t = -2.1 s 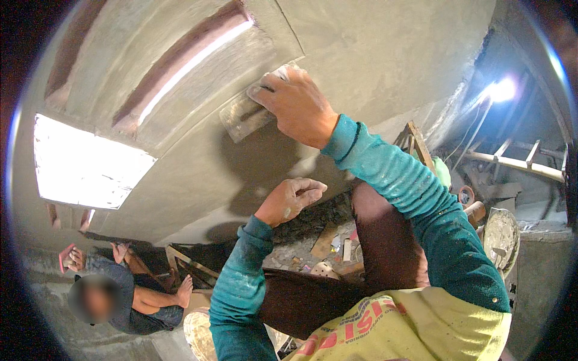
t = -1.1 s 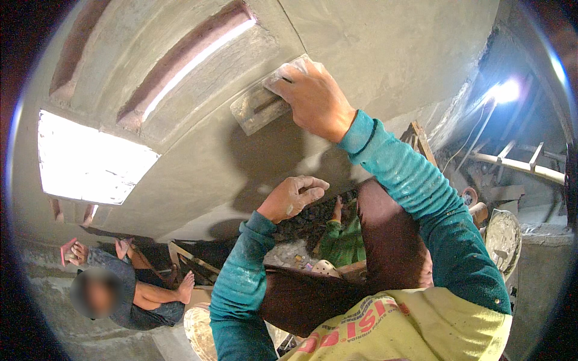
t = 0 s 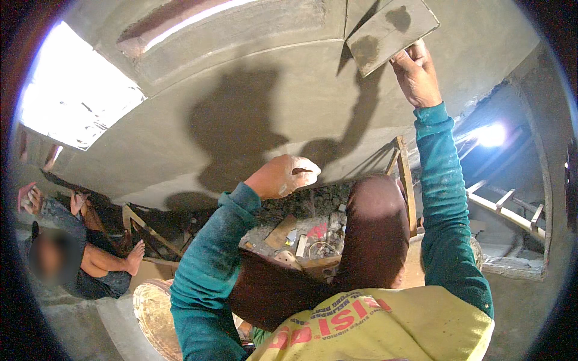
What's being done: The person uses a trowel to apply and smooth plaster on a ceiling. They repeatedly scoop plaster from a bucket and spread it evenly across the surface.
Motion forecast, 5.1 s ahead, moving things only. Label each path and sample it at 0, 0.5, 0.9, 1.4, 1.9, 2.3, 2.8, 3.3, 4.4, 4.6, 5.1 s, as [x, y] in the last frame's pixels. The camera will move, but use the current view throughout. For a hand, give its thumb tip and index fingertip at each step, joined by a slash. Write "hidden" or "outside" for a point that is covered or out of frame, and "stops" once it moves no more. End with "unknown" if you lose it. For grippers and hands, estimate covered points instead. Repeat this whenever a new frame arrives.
rectangular plastering trowel with wooden handle: [391, 32] [386, 30] [382, 29] [391, 23] [395, 46] [383, 39] [321, 103] [329, 131] [323, 7] [325, 7] [334, 10]
left hand: [314, 179]/[316, 174] [315, 179]/[317, 174] [314, 180]/[316, 173] [316, 179]/[317, 173] [316, 179]/[318, 173] [315, 177]/[317, 172] [298, 132]/[302, 135] [291, 86]/[335, 87] [325, 11]/[313, 1] [327, 10]/outside [338, 14]/[320, 0]
right hand: [393, 47]/[394, 20] [389, 46]/[389, 21] [385, 43]/[387, 18] [395, 38]/[398, 14] [394, 63]/[398, 42] [378, 52]/[395, 49] [341, 115]/[331, 95] [345, 172]/[326, 138] [397, 161]/[386, 163] [399, 160]/[389, 162] [396, 163]/[384, 163]

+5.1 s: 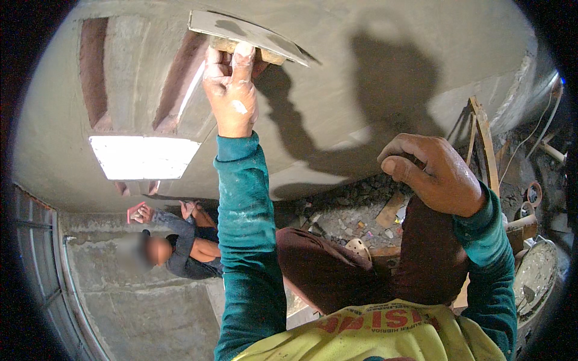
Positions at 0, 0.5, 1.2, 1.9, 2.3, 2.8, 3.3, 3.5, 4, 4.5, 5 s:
rectangular plastering trowel with wooden handle: [249, 37] [250, 34] [215, 37] [246, 41] [249, 37] [248, 36] [247, 36] [236, 35] [193, 34] [246, 39] [234, 32]
left hand: [246, 45]/[238, 34] [245, 39]/[236, 30] [208, 44]/[206, 36] [244, 46]/[237, 36] [245, 41]/[240, 35] [243, 39]/[239, 33] [239, 40]/[236, 33] [229, 36]/[223, 27] [190, 43]/[185, 37] [242, 45]/[226, 30] [228, 37]/[221, 27]

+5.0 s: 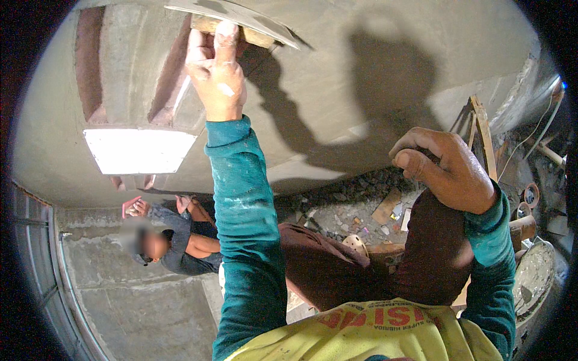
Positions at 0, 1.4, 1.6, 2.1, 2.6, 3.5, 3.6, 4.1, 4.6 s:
rectangular plastering trowel with wooden handle: [235, 21] [379, 69] [359, 12] outside outside [398, 15] [406, 27] [420, 46] [311, 104]
left hand: [228, 25]/[222, 15] [318, 118]/[337, 106] [328, 124]/[344, 118] [328, 132]/[348, 131] [333, 135]/[351, 136] [334, 137]/[348, 135] [332, 138]/[349, 137] [333, 137]/[347, 138] [326, 130]/[361, 121]
right hand: [402, 154]/[403, 157] [385, 93]/[371, 65] [355, 20]/[371, 8] [323, 11]/outside [314, 7]/outside [386, 23]/[410, 18] [398, 34]/[421, 32] [409, 53]/[431, 53] [326, 109]/[311, 106]

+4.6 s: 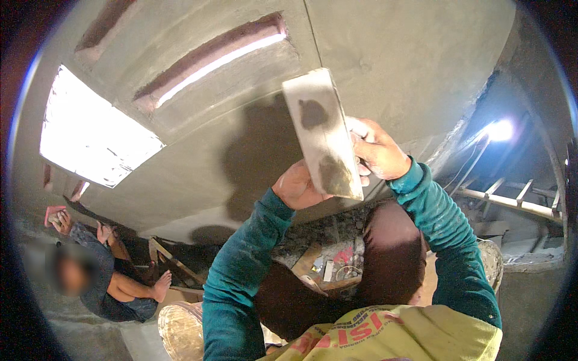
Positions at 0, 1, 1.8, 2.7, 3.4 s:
rectangular plastering trowel with wooden handle: [322, 135] [296, 45] [297, 42] [282, 10] outside
left hand: [326, 161]/[350, 158] [299, 50]/[290, 43] [301, 44]/[291, 37] [285, 8]/[275, 6] outside
right hand: [348, 139]/[329, 136] [368, 162]/[366, 174] [370, 165]/[365, 174] stops

